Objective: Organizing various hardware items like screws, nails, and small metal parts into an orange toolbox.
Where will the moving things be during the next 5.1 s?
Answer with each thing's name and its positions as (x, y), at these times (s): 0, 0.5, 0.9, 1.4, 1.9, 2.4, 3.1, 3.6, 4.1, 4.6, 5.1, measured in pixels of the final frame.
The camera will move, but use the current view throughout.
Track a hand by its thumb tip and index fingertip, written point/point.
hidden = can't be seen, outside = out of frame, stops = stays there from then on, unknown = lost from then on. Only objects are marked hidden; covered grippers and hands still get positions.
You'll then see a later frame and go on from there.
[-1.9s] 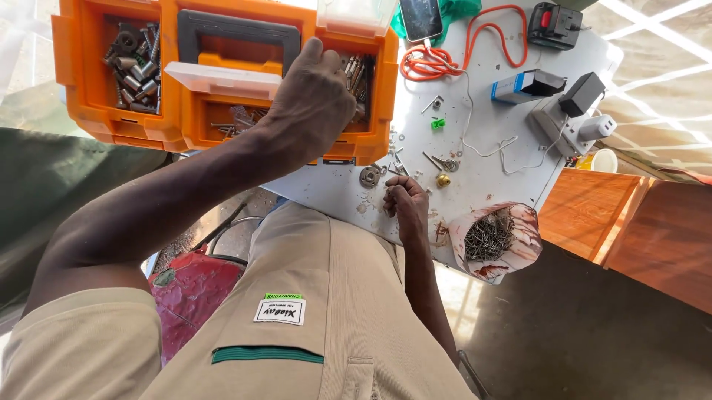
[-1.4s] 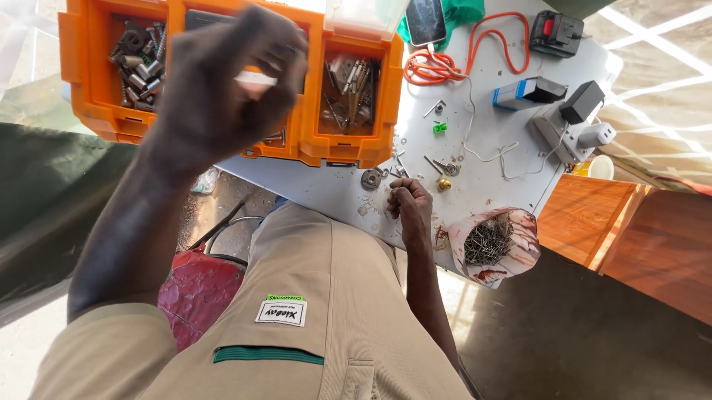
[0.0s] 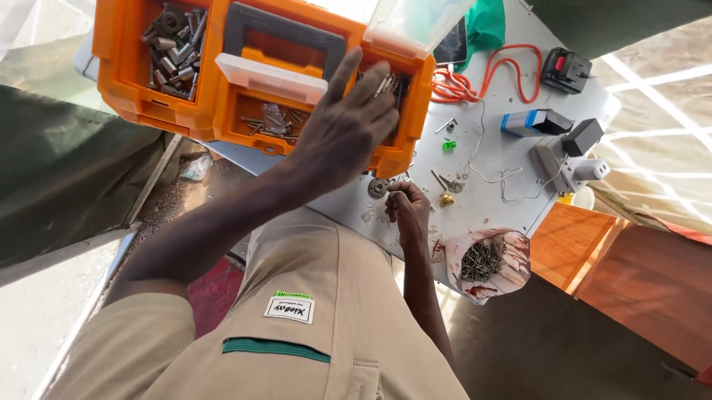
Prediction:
small metal socket: (451, 127) (451, 127) (451, 127) (451, 127) (451, 127) (455, 127) (454, 153) (403, 194) (372, 211) hidden hidden
left hand: (384, 122)/(391, 119) (374, 123)/(383, 129) (393, 118)/(411, 101) (401, 116)/(408, 103) (424, 218)/(419, 228) (386, 175)/(380, 188) (362, 168)/(362, 186) (407, 208)/(409, 195) (381, 210)/(383, 199) (139, 53)/(139, 75) (181, 84)/(186, 70)
right hand: (395, 193)/(389, 191) (409, 200)/(406, 197) (419, 203)/(415, 199) (427, 205)/(432, 194) (428, 200)/(429, 194) (453, 134)/(457, 128) (456, 152)/(459, 144) (418, 196)/(422, 179) (422, 211)/(423, 201) (394, 197)/(402, 195) (377, 203)/(391, 188)

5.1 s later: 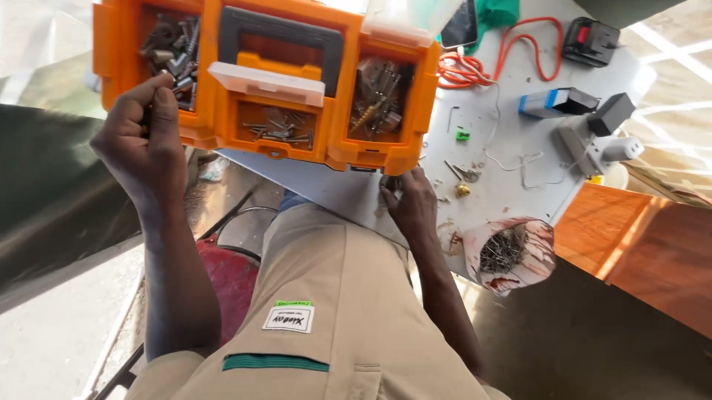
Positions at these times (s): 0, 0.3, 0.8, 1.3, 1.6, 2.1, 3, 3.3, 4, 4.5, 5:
large round metal disc: (392, 183) (395, 180) (409, 189) (390, 121) (379, 76) (379, 76) (370, 79) (356, 117) (327, 198) (349, 192) (378, 193)
left hand: (162, 87)/(167, 72) (187, 87)/(192, 74) (194, 83)/(198, 67) (188, 98)/(193, 86) (171, 108)/(174, 94) (231, 89)/(250, 108) (246, 152)/(263, 170) (267, 149)/(261, 162) (272, 140)/(267, 135) (268, 139)/(270, 132) (111, 122)/(125, 148)
right hand: (381, 194)/(394, 178) (389, 183)/(396, 187) (421, 184)/(416, 179) (384, 133)/(386, 128) (420, 115)/(422, 106) (467, 160)/(470, 157) (374, 92)/(375, 63) (383, 82)/(387, 81) (324, 206)/(335, 200) (349, 194)/(355, 181) (374, 197)/(378, 180)

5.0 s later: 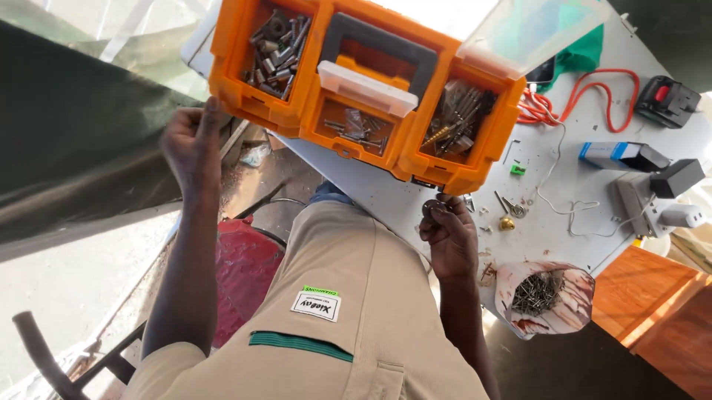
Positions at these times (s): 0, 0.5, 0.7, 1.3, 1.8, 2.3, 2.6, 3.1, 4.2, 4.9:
orange toolbox: (365, 87) (364, 87) (362, 88) (360, 85) (360, 83) (360, 81) (353, 68) (353, 71) (376, 98) (376, 98)
clear plastic compartment lid: (528, 33) (528, 33) (528, 33) (528, 33) (528, 33) (528, 33) (528, 33) (528, 33) (528, 33) (495, 125)
large round metal disc: (434, 210) (435, 208) (435, 207) (432, 206) (434, 204) (431, 204) (416, 213) hidden hidden hidden
left hand: (221, 99)/(222, 123) (243, 111)/(254, 133) (248, 114)/(250, 133) (240, 111)/(253, 141) (252, 136)/(220, 110) (349, 142)/(347, 140) (357, 133)/(359, 121) (349, 145)/(350, 134) (357, 133)/(364, 115) (473, 185)/(475, 170)
right hand: (434, 212)/(440, 198) (431, 209)/(443, 193) (432, 209)/(441, 194) (431, 206)/(442, 193) (436, 205)/(445, 192) (432, 209)/(441, 196) (420, 216)/(428, 206) (444, 213)/(439, 212) (459, 180)/(491, 171) (460, 184)/(501, 163)

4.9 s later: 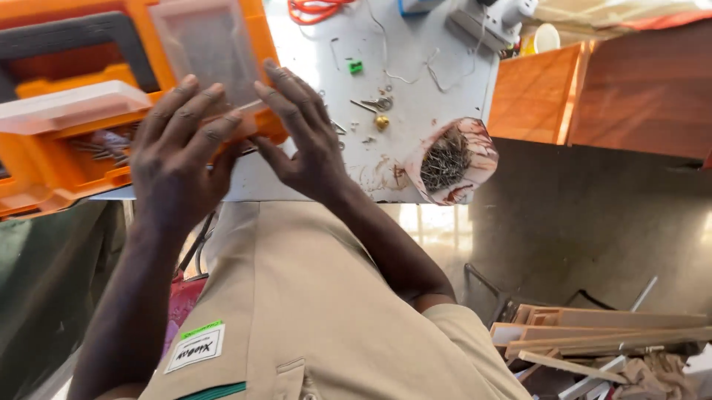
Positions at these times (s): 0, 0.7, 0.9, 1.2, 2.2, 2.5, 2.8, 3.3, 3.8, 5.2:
clear plastic compartment lid: (208, 56) (179, 20) hidden hidden hidden hidden hidden hidden hidden hidden
brass knob: (382, 122) (382, 122) (378, 123) (383, 133) (359, 144) (352, 148) (348, 148) (342, 148) (336, 149) (324, 143)
thin silver screw: (332, 123) (332, 123) (332, 123) (332, 123) (332, 123) (321, 143) (306, 151) (280, 163) hidden hidden
left hand: (247, 132)/(236, 115) (87, 12)/(98, 35) unknown
right hand: (247, 135)/(257, 89) (384, 118)/(395, 110) (375, 121)/(382, 115) (389, 126)/(382, 120) (337, 134)/(338, 135) (327, 147)/(326, 143) (330, 140)/(335, 137) (322, 138)/(321, 138) (306, 142)/(311, 141) (289, 140)/(300, 139)

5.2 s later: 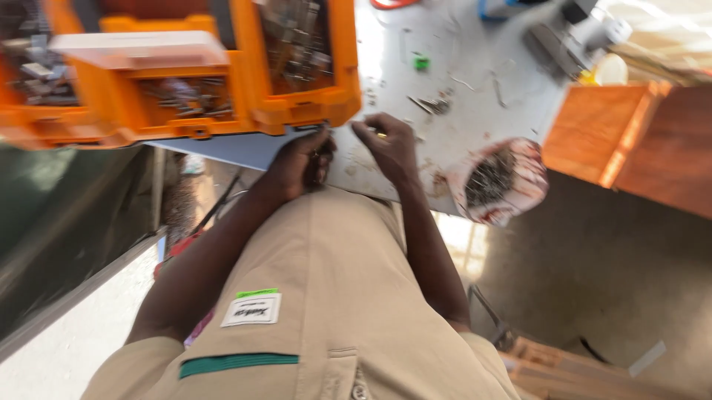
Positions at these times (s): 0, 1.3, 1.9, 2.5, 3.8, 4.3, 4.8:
brass knob: (382, 134) (428, 44) (409, 72) hidden (324, 18) stops
small green plastic piece: (421, 63) (421, 63) (421, 63) (421, 63) (282, 82) (177, 119) (177, 119)
left hand: (326, 128)/(335, 148) (188, 114)/(190, 102) (204, 109)/(201, 113) (211, 104)/(205, 108) (114, 91)/(112, 91) (62, 115)/(60, 118) (324, 155)/(325, 151)
right hand: (349, 124)/(359, 125) (400, 30)/(401, 26) (374, 39)/(378, 53) (304, 50)/(308, 35) (268, 86)/(263, 76) (219, 131)/(211, 128) (424, 145)/(434, 134)

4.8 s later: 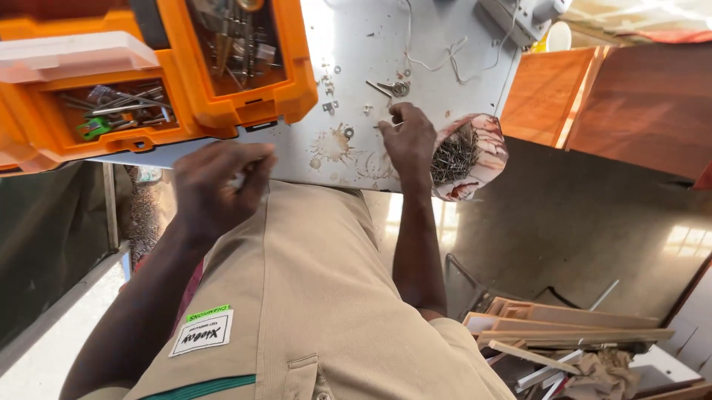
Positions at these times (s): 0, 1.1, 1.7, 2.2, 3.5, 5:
left hand: (273, 153)/(272, 147) (304, 136)/(310, 126) (292, 121)/(279, 133) (294, 123)/(288, 145) (276, 128)/(286, 148) (258, 132)/(294, 132)
right hand: (381, 127)/(390, 115) (386, 125)/(382, 121) (354, 135)/(360, 131) (386, 132)/(389, 133) (315, 83)/(331, 63) (371, 83)/(366, 87)

